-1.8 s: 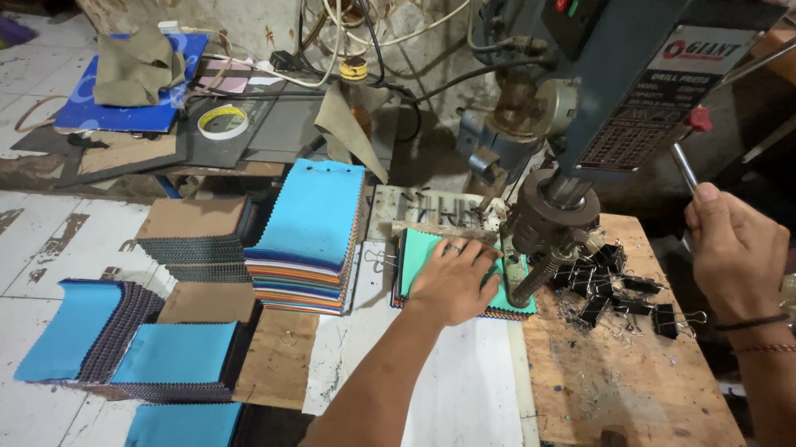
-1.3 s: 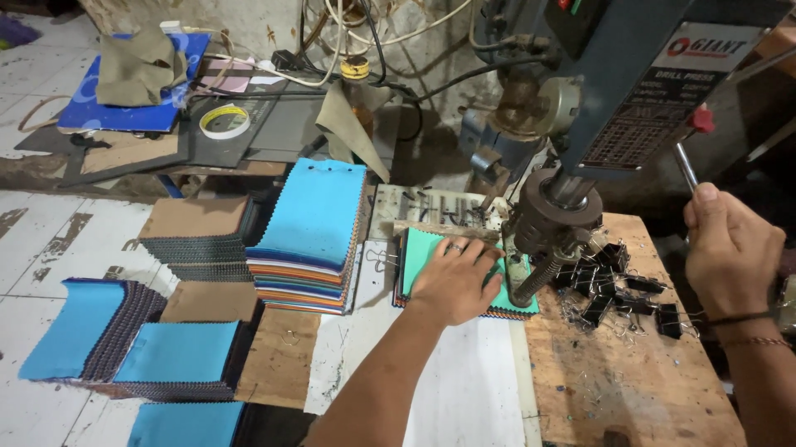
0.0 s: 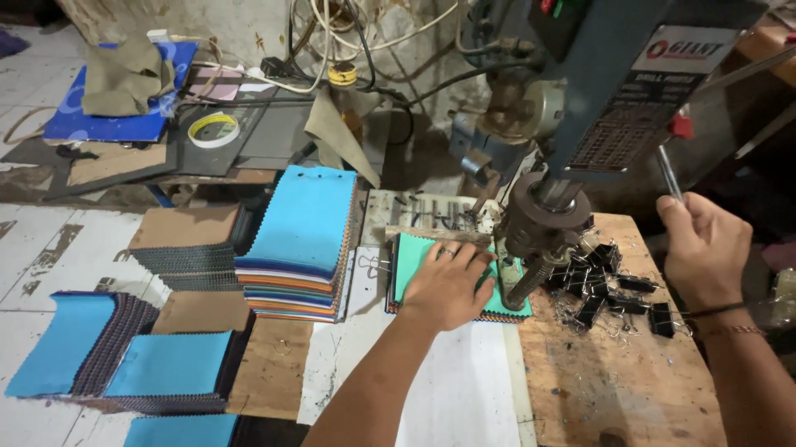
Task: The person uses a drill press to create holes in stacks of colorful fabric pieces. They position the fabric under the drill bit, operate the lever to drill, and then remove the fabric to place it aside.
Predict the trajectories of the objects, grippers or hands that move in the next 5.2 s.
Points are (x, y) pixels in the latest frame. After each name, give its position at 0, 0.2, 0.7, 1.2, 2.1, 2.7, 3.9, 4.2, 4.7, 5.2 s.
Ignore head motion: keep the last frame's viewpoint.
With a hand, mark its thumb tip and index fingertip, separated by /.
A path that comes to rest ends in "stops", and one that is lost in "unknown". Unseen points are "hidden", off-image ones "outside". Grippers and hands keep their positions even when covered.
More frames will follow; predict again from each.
right hand: (669, 197)/(692, 240) (670, 199)/(687, 242) (669, 200)/(695, 242) (669, 203)/(688, 241) (662, 200)/(685, 239) (656, 197)/(685, 236) (654, 197)/(677, 236) (653, 197)/(676, 235) (654, 199)/(679, 233) (646, 200)/(667, 236)

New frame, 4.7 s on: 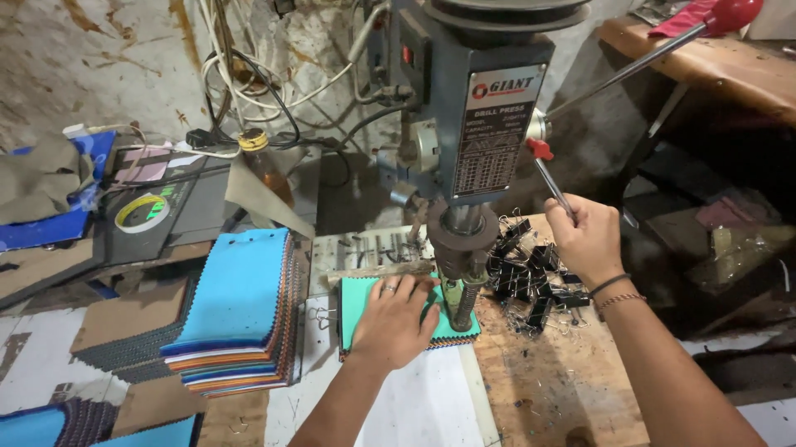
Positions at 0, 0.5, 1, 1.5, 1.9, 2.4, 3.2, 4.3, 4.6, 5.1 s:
right hand: (553, 203)/(580, 231) (551, 204)/(574, 235) (548, 201)/(576, 233) (550, 199)/(569, 229) (547, 198)/(569, 225) (547, 198)/(567, 226) (545, 197)/(567, 226) (543, 195)/(564, 223) stops

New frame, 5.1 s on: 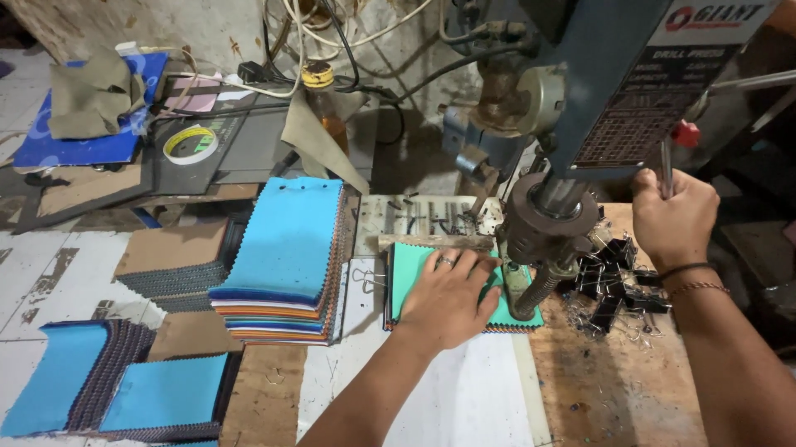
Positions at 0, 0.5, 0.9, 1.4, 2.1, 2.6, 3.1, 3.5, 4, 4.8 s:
green-topped stack of fabric swatches: (464, 287) (463, 286) (462, 287) (462, 284) (458, 285) (458, 287) (451, 285) (454, 383) outside outside
drill press lever with red knobs: (667, 165) (663, 167) (658, 167) (725, 149) (712, 86) (683, 110) stops
left hand: (497, 286)/(491, 264) (496, 287)/(492, 265) (495, 287)/(491, 264) (496, 285)/(487, 265) (497, 286)/(492, 260) (482, 331)/(486, 294) (454, 320)/(478, 287) (471, 405)/(481, 400) outside outside
right hand: (646, 174)/(667, 212) (648, 173)/(665, 206) (643, 184)/(661, 201) (716, 185)/(716, 224) (777, 74)/(776, 77) outside/(708, 410) outside/(625, 442) outside/(692, 424) outside outside

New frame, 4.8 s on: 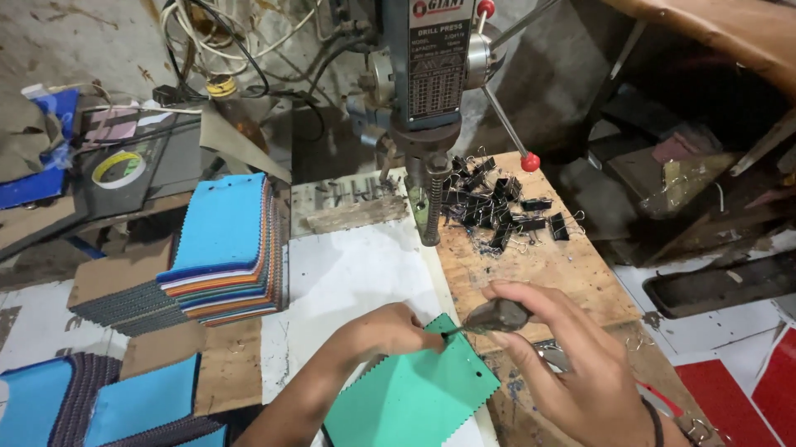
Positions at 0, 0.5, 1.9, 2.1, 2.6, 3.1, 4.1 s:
green-topped stack of fabric swatches: (410, 391) (409, 391) (414, 393) (416, 390) (416, 395) (417, 390) (416, 406)
awl with dark handle: (490, 318) (495, 319) (560, 310) (532, 363) (521, 397) stops
left hand: (441, 349)/(408, 337) (439, 334)/(423, 316) (439, 333)/(422, 314) (441, 332)/(423, 315) (439, 337)/(423, 318) (436, 335)/(418, 320) outside/(344, 422)
right hand: (505, 332)/(498, 290) (506, 335)/(502, 292) (567, 301)/(567, 252) (513, 326)/(504, 311) (443, 332)/(460, 347) (443, 332)/(433, 313) (455, 355)/(427, 326)

